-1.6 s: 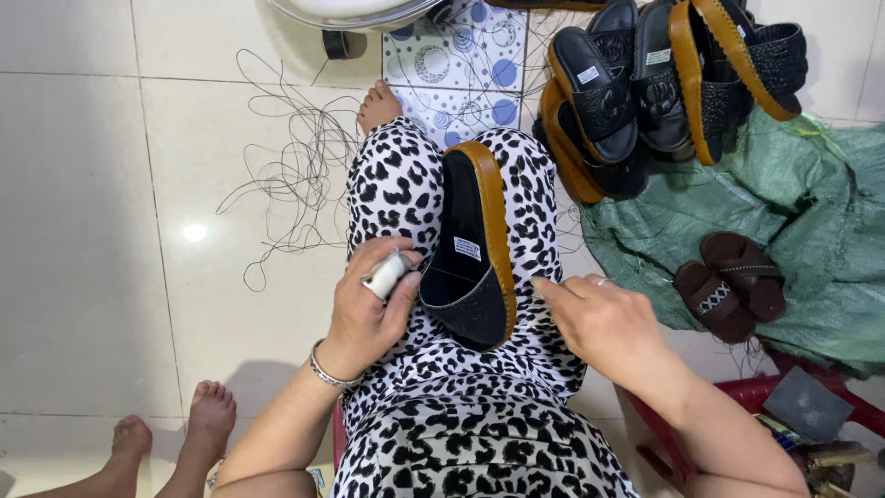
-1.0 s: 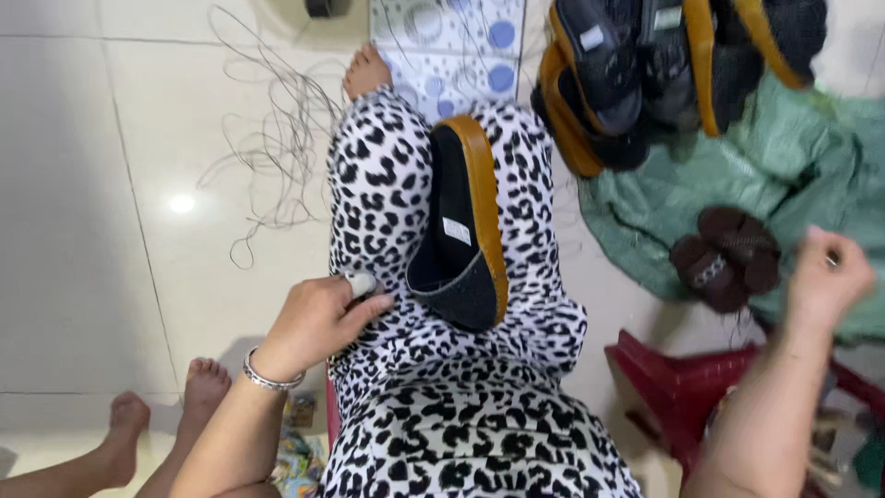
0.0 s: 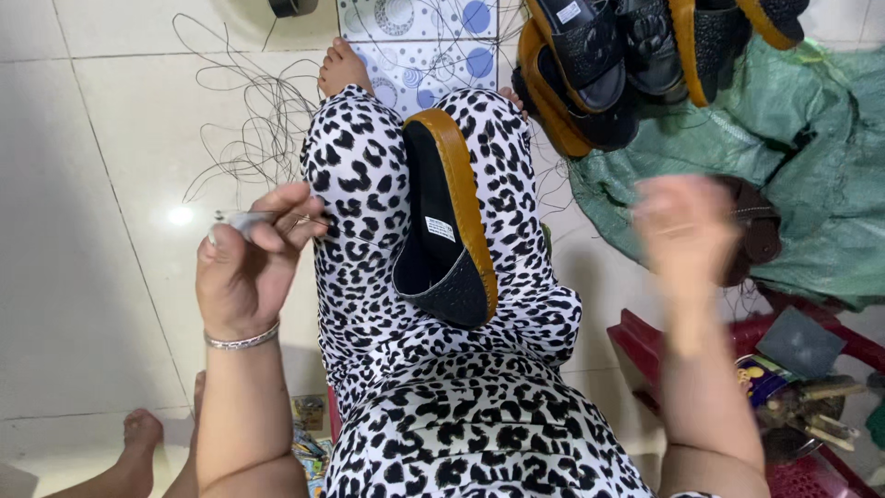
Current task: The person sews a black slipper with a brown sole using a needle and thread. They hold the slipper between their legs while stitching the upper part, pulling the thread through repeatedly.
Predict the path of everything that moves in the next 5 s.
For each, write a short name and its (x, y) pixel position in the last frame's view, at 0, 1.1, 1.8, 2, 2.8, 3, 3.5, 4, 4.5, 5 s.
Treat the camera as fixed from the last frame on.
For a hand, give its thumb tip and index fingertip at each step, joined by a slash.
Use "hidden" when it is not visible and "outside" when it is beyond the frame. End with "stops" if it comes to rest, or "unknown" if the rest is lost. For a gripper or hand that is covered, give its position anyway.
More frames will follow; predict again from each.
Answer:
sewing awl needle: hidden (496, 273) (489, 263) (493, 262) (557, 260) (506, 265) (498, 267) (490, 269) (569, 267) (531, 261)
thin dark sewing thread: (346, 228) (443, 266) (453, 259) (434, 262) (407, 243) (420, 259) (437, 264) (455, 269) (448, 260) (419, 255)
left hand: (224, 230)/(279, 245) (444, 302)/(423, 282) (446, 296)/(428, 277) (410, 289)/(400, 294) (301, 203)/(312, 188) (358, 222)/(341, 213) (472, 291)/(446, 289) (438, 295)/(442, 294) (428, 258)/(435, 231) (378, 236)/(365, 197)
right hand: (644, 202)/(645, 186) (523, 287)/(496, 265) (491, 274)/(488, 250) (493, 276)/(491, 248) (561, 268)/(545, 252) (532, 281)/(510, 262) (502, 275)/(491, 264) (489, 279)/(491, 261) (594, 285)/(576, 262) (547, 255)/(540, 254)

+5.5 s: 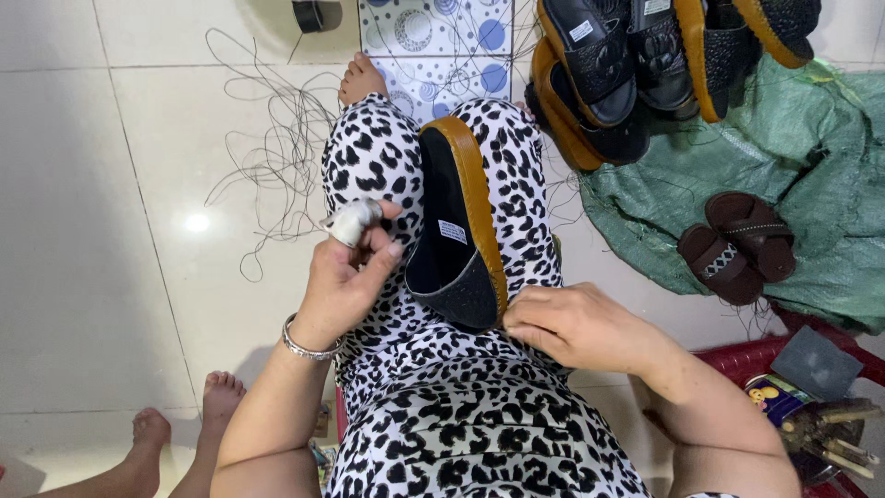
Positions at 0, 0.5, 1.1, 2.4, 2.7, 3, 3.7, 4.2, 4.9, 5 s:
sewing awl needle: hidden hidden (575, 261) (508, 278) (500, 274) (544, 272) (514, 264) (514, 266) (537, 255) (519, 265)
thin dark sewing thread: (429, 256) (430, 257) (430, 275) (455, 266) (461, 266) (466, 266) (478, 265) (483, 261) (424, 258) (440, 266)
left hand: (397, 246)/(397, 212) (312, 230)/(321, 208) (418, 301)/(385, 301) (442, 290)/(439, 302) (454, 311)/(448, 327) (467, 355)/(450, 359) (467, 295)/(439, 298) (476, 287)/(464, 289) (387, 252)/(387, 238) (420, 281)/(420, 273)
right hand: (511, 325)/(502, 328) (670, 172)/(665, 178) (543, 255)/(541, 223) (539, 292)/(506, 271) (533, 285)/(499, 273) (549, 284)/(510, 269) (515, 276)/(508, 253) (519, 278)/(510, 255) (562, 267)/(538, 250) (547, 276)/(518, 261)

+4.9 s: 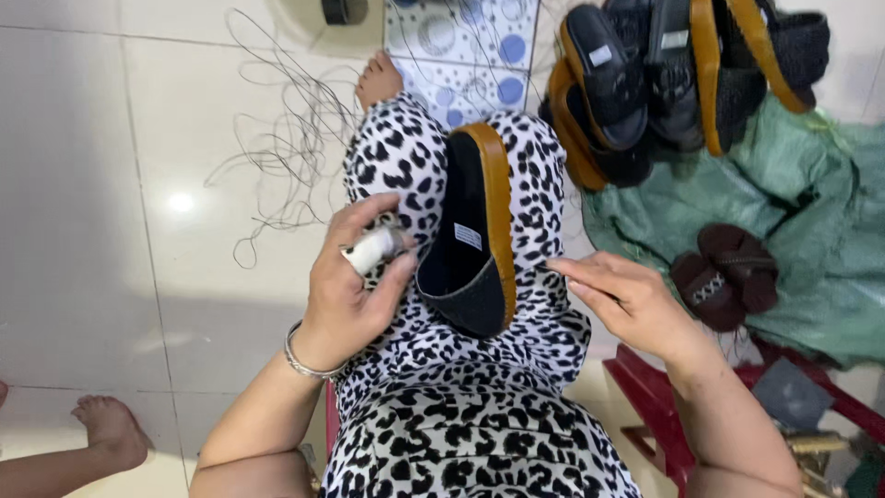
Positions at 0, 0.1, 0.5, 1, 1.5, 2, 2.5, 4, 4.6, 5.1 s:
sewing awl needle: (550, 270) (533, 278) (518, 282) (492, 274) (516, 272) (537, 282) (581, 315) hidden (514, 279) (508, 268)
thin dark sewing thread: (442, 263) (461, 272) (466, 272) (472, 272) (479, 272) (516, 282) (458, 256) (442, 258) (465, 263) (487, 268)
left hand: (410, 254)/(411, 240) (439, 286)/(440, 277) (471, 322)/(458, 329) (490, 366)/(485, 346) (462, 328)/(461, 324) (478, 291)/(479, 284) (433, 253)/(442, 244) (216, 141)/(255, 155) (465, 308)/(460, 321) (479, 300)/(478, 301)
right hand: (574, 283)/(553, 264) (558, 290)/(532, 273) (542, 289)/(518, 278) (519, 283)/(518, 278) (518, 282)/(512, 258) (561, 294)/(532, 267) (546, 323)/(543, 336) (550, 250)/(539, 276) (548, 294)/(520, 278) (523, 280)/(517, 273)

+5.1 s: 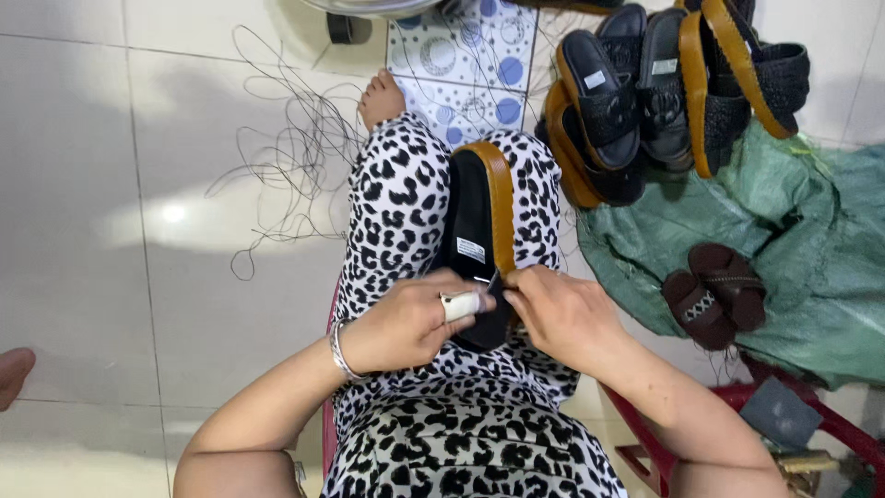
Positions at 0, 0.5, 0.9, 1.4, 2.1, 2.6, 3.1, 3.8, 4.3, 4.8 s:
sewing awl needle: (503, 284) (509, 289) (590, 320) (535, 285) (849, 294) (526, 306) (554, 318) (512, 293) (549, 294) (520, 289)
thin dark sewing thread: (484, 284) (481, 281) (461, 270) (452, 267) (452, 269) (456, 290) (460, 284) hidden hidden (480, 284)
left hand: (476, 315)/(475, 316) (463, 283)/(459, 281) (434, 262)/(441, 238) (427, 266)/(430, 241) (360, 248)/(369, 238) (440, 320)/(428, 328) (414, 236)/(439, 276) (463, 320)/(452, 335) (493, 395)/(475, 372) (463, 327)/(453, 325)
right hand: (517, 296)/(512, 289) (510, 301)/(507, 283) (592, 331)/(580, 318) (550, 293)/(538, 283) (836, 284)/(860, 281) (528, 307)/(521, 302) (526, 312)/(522, 336) (544, 305)/(514, 287) (557, 308)/(523, 297) (518, 296)/(510, 271)

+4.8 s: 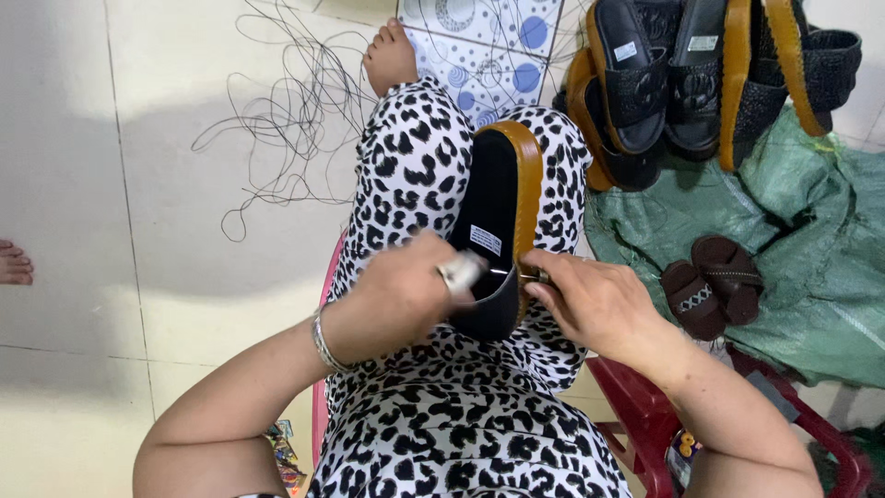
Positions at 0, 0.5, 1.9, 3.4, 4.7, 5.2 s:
sewing awl needle: (534, 277) (530, 278) hidden (554, 281) (634, 302) (598, 301)
thin dark sewing thread: (495, 271) (508, 271) hidden (475, 257) (456, 252) (489, 262)
left hand: (473, 317)/(462, 312) (503, 291)/(490, 290) (430, 249)/(473, 249) (499, 369)/(474, 354) (341, 172)/(339, 186) (471, 271)/(470, 268)
right hand: (532, 284)/(526, 257) (548, 292)/(532, 264) (684, 249)/(706, 225) (573, 307)/(532, 282) (587, 297)/(612, 310) (549, 278)/(540, 270)

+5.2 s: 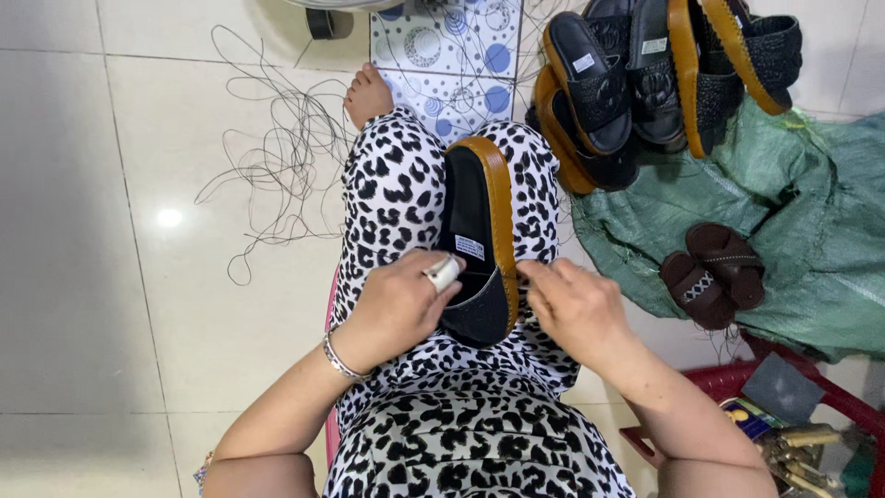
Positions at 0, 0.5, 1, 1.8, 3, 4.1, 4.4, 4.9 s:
sewing awl needle: (581, 296) (551, 298) (522, 300) (522, 280) (497, 264) (574, 304) (512, 275) hidden
thin dark sewing thread: (476, 273) (338, 238) (444, 264) (473, 270) (451, 265) (457, 260) (465, 273) (453, 260)
left hand: (457, 281)/(456, 278) (306, 222)/(314, 234) (250, 187)/(311, 207) (479, 301)/(462, 264) (416, 235)/(409, 237) (394, 232)/(400, 212) (433, 279)/(440, 272) (393, 249)/(433, 236)
right hand: (536, 282)/(526, 275) outside/(853, 263) (517, 309)/(513, 308) (547, 292)/(523, 274) (513, 273)/(515, 262) (535, 316)/(530, 323) (520, 273)/(518, 272) (685, 211)/(646, 209)

